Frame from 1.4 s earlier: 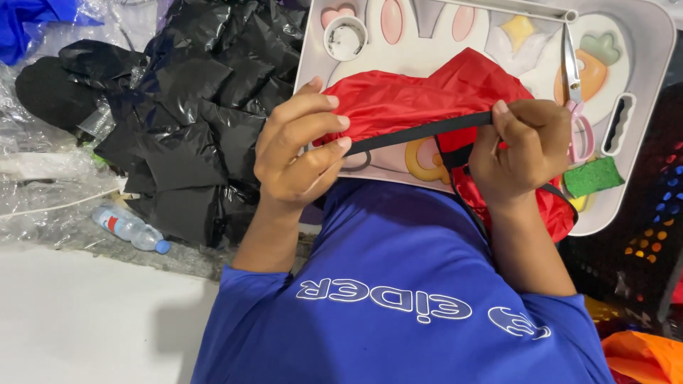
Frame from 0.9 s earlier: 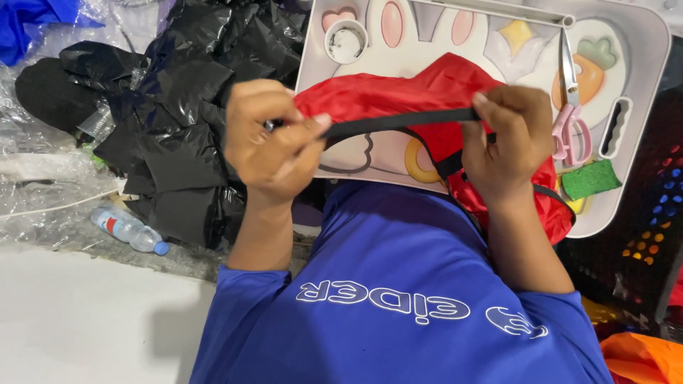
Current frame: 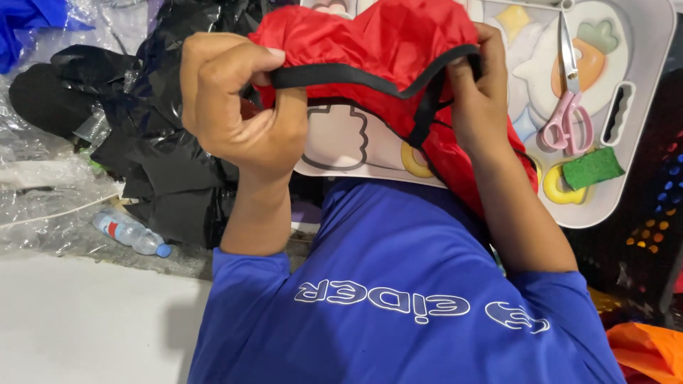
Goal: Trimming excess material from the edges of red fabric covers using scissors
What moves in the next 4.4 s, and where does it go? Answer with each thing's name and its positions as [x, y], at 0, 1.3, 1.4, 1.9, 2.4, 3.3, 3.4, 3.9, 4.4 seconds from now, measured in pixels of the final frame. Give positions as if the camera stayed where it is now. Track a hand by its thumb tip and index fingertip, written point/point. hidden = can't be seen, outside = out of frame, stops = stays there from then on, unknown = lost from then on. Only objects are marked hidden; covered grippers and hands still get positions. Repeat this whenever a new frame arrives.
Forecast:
red fabric cover with black trim: [390, 59] [420, 104] [419, 104] [422, 98] [431, 98] [421, 89] [429, 68] [414, 72] [412, 92]
left hand: [277, 46]/[276, 57] [323, 115]/[350, 133] [322, 111]/[350, 133] [350, 103]/[366, 128] [391, 123]/[398, 130] [336, 57]/[343, 68] [313, 7]/[326, 18] [398, 76]/[400, 84] [405, 115]/[414, 119]
right hand: [453, 47]/[455, 43] [519, 130]/[524, 138] [519, 131]/[524, 141] [480, 121]/[506, 116] [496, 126]/[490, 138] [516, 115]/[515, 119] [544, 102]/[541, 102] [503, 101]/[554, 90] [518, 133]/[513, 142]

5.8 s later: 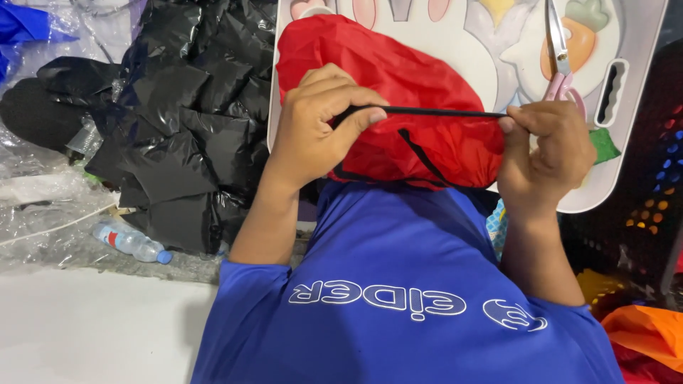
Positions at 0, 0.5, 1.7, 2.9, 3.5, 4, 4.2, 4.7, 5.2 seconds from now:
red fabric cover with black trim: [393, 101] [390, 82] [361, 76] [407, 82] [452, 90] [423, 88] [416, 83] [428, 75] [419, 79]
pink-handled scissors: [561, 69] [561, 69] [561, 69] [561, 69] [561, 69] [561, 73] [566, 75] [518, 116] [480, 118]
left hand: [386, 112]/[384, 109] [397, 124]/[413, 123] [339, 93]/[349, 98] [451, 113]/[449, 96] [439, 95]/[428, 88] [436, 88]/[423, 65] [435, 83]/[425, 58] [447, 82]/[426, 22] [435, 84]/[426, 49]
right hand: [513, 109]/[513, 121] [471, 112]/[467, 113] [492, 105]/[493, 108] [469, 103]/[460, 96] [547, 88]/[563, 81] [545, 110]/[554, 125] [560, 123]/[556, 110] [476, 187]/[505, 139] [468, 172]/[496, 144]

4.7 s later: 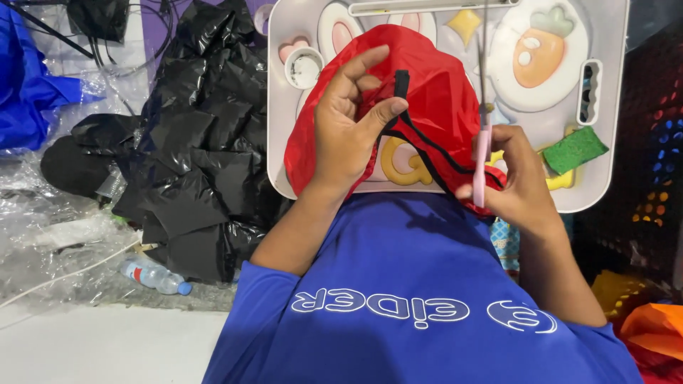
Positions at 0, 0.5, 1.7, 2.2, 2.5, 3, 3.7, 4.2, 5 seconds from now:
red fabric cover with black trim: [390, 96] [382, 100] [363, 96] [364, 101] [366, 104] [362, 105] [347, 96] [339, 96] [350, 106]
pink-handled scissors: [483, 123] [450, 128] [454, 132] [453, 129] [467, 124] [461, 127] [462, 138] stops
left hand: [406, 100]/[381, 52] [396, 104]/[384, 74] [384, 104]/[386, 82] [385, 106]/[381, 83] [381, 104]/[377, 80] [383, 109]/[374, 89] [377, 107]/[375, 99] [372, 102]/[373, 99] [368, 105]/[359, 90]
right hand: [458, 193]/[481, 145] [451, 180]/[473, 151] [472, 185]/[488, 155] [469, 177]/[486, 161] [492, 181]/[497, 164] [500, 167]/[497, 160] [492, 187]/[496, 170] [499, 185]/[501, 175] [487, 193]/[499, 170]

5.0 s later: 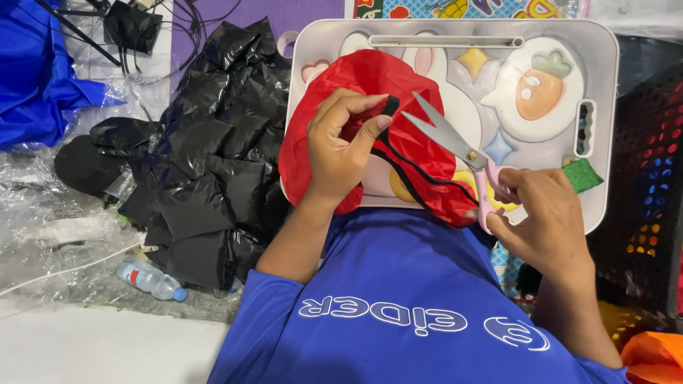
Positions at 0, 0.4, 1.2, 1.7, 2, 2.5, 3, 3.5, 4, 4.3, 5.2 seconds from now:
red fabric cover with black trim: [374, 115] [372, 116] [389, 115] [396, 111] [405, 117] [392, 113] [375, 113] [376, 118] [381, 112] [386, 100] [388, 98]
pink-handled scissors: [472, 157] [463, 150] [556, 104] [541, 90] [544, 106] stops
left hand: [389, 115]/[382, 102] [389, 119]/[384, 102] [392, 110]/[394, 92] [417, 109]/[408, 110] [409, 128]/[402, 121] [349, 137]/[344, 147] [368, 141]/[357, 157] [374, 144]/[368, 162] [338, 137]/[341, 145] [256, 134]/[274, 134] [272, 129]/[271, 110]
right hand: [491, 209]/[502, 187] [497, 191]/[497, 183] [565, 137]/[576, 142] [530, 100]/[537, 100] [467, 123]/[467, 128] [497, 141]/[495, 151] [397, 167]/[418, 162] [404, 148]/[407, 161] [481, 134]/[471, 152] [553, 133]/[535, 130] [472, 107]/[488, 109]

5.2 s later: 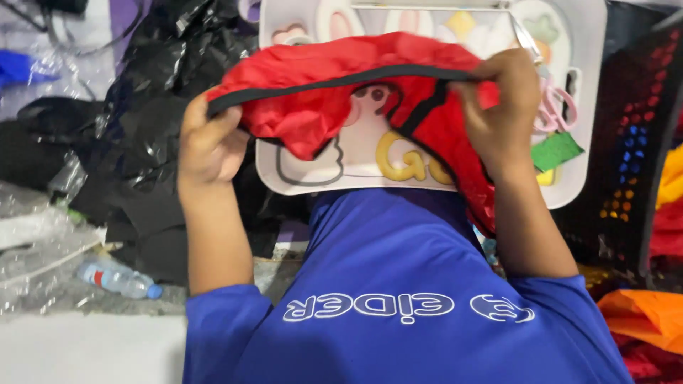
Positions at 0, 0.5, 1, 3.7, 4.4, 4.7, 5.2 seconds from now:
red fabric cover with black trim: [368, 69] [376, 90] [367, 93] [404, 5] [419, 52] [402, 62] [408, 36]
pink-handled scissors: [542, 73] [542, 73] [604, 76] hidden hidden hidden hidden
left hand: [238, 112]/[233, 88] [193, 83]/[167, 56] [233, 107]/[184, 59] [179, 72]/outside [376, 90]/[379, 81] [365, 121]/[372, 95] [278, 19]/[303, 7]
right hand: [459, 76]/[477, 77] [520, 120]/[552, 90] [609, 102]/[606, 90] [618, 76]/[617, 49] [427, 166]/[445, 147] [424, 96]/[383, 111] unknown

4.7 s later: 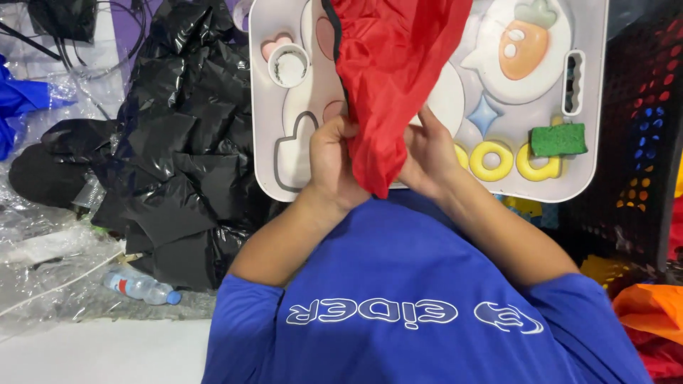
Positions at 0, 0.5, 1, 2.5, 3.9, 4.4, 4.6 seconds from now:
red fabric cover with black trim: [395, 64] [398, 38] [427, 44] [415, 80] [407, 102] [414, 102] [414, 101]
green sponge: [558, 140] [558, 140] hidden [423, 130] [438, 67] [447, 102] [440, 123]
left hand: [360, 126]/[367, 98] [265, 31]/[290, 16] [301, 50]/[313, 45] [415, 184]/[410, 137] [385, 202]/[395, 171] [383, 148]/[370, 106] [389, 169]/[381, 125]

